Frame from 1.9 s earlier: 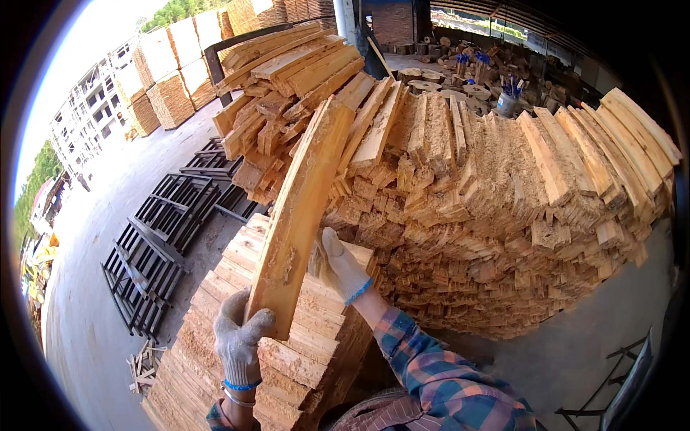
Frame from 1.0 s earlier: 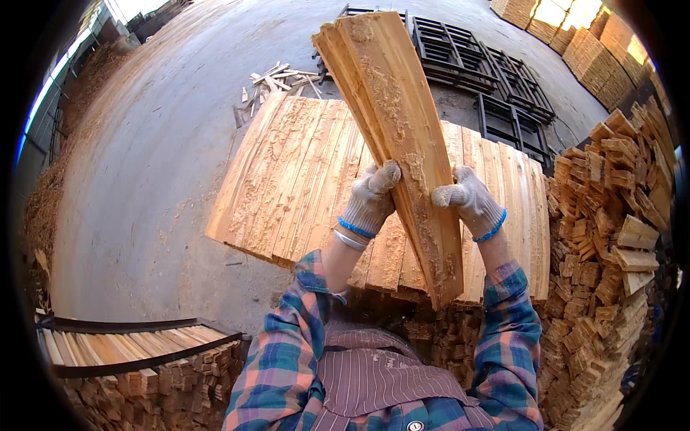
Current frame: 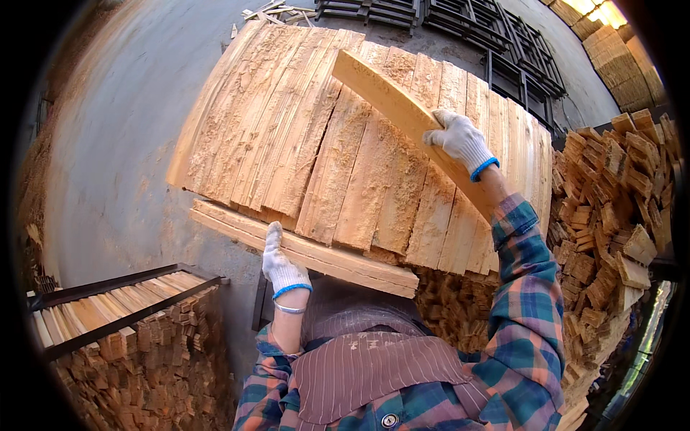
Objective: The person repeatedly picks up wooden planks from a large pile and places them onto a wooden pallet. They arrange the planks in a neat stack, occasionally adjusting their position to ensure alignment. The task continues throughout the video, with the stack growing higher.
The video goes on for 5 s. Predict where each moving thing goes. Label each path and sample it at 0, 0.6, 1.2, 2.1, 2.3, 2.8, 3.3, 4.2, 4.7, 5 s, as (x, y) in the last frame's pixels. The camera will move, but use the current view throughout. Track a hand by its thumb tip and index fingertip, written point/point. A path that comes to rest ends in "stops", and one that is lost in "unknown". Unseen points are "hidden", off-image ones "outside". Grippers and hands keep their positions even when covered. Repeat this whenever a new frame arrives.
rough wooden plank: (415, 122) (370, 180) (266, 193) (261, 174) stops
rough wooden plank: (306, 246) (307, 245) (276, 252) (235, 240) (188, 201) (196, 131) (197, 138) (212, 121) (303, 42) (302, 43)
rough wooden plank: (302, 258) (303, 256) (275, 266) (229, 254) (174, 207) (184, 127) (185, 134) (202, 125) (237, 129) (222, 135)
left hand: (271, 233)/(273, 222) (271, 232)/(275, 222) (244, 243)/(252, 235) (195, 228)/(200, 219) (149, 168)/(158, 162) (210, 85)/(199, 88) (206, 75)/(198, 98) (220, 97)/(208, 84) (233, 120)/(240, 116) (215, 126)/(231, 122)
right hand: (428, 133)/(437, 116) (385, 192)/(387, 174) (267, 194)/(267, 176) (372, 178)/(385, 141) (532, 210)/(550, 205) (548, 222)/(553, 226) (550, 224)/(552, 235) (231, 111)/(243, 98) (338, 82)/(337, 48) (344, 71)/(338, 44)

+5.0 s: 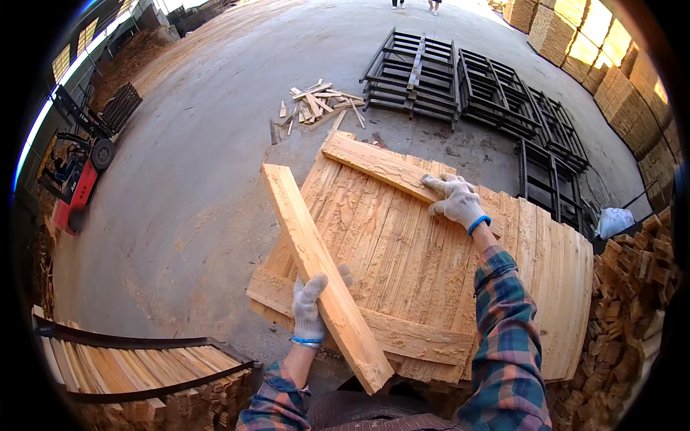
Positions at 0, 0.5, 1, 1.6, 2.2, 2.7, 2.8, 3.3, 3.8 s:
rough wooden plank: (394, 172) (401, 169) (425, 173) stops
rough wooden plank: (321, 278) (317, 277) (449, 284) (555, 259) (548, 235) (557, 236) stops
left hand: (323, 276)/(328, 261) (320, 279)/(326, 264) (420, 284)/(417, 262) (478, 293)/(474, 257) (472, 295)/(467, 259) (486, 291)/(480, 260) (489, 291)/(484, 260) (596, 293)/(589, 272) (649, 335)/(645, 325)
right hand: (434, 211)/(428, 179) (431, 197)/(423, 168) (450, 327)/(461, 265) (556, 283)/(559, 252) (557, 240)/(551, 225) (564, 311)/(574, 290) (578, 337)/(588, 321) (618, 399)/(619, 394) unknown

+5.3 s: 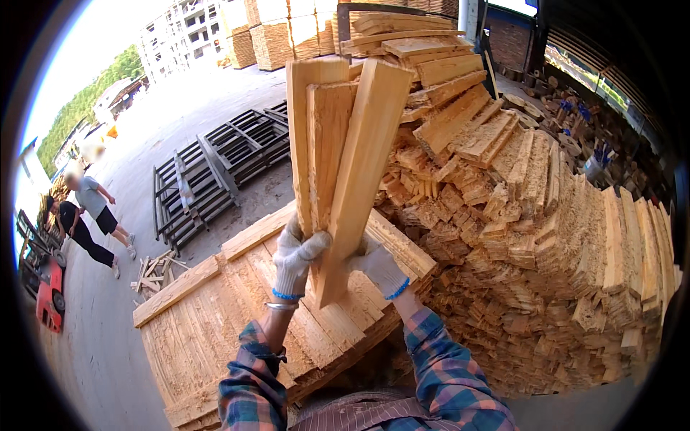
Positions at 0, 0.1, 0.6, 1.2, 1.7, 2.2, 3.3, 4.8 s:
bunch of three wooden planks: (337, 172) (319, 192) (224, 285) (213, 338) (213, 345) (172, 364) (175, 373) (173, 364)
left hand: (323, 235)/(314, 203) (310, 257)/(306, 235) (226, 304)/(232, 304) (194, 342)/(195, 355) (192, 349)/(186, 353) (156, 366)/(153, 369) (158, 365)/(150, 371) (162, 363)/(154, 369)
right hand: (345, 265)/(339, 232) (339, 267)/(329, 241) (241, 293)/(238, 293) (231, 313)/(236, 314) (227, 325)/(239, 311) (185, 353)/(196, 337) (193, 373)/(197, 349) (197, 369)/(205, 354)

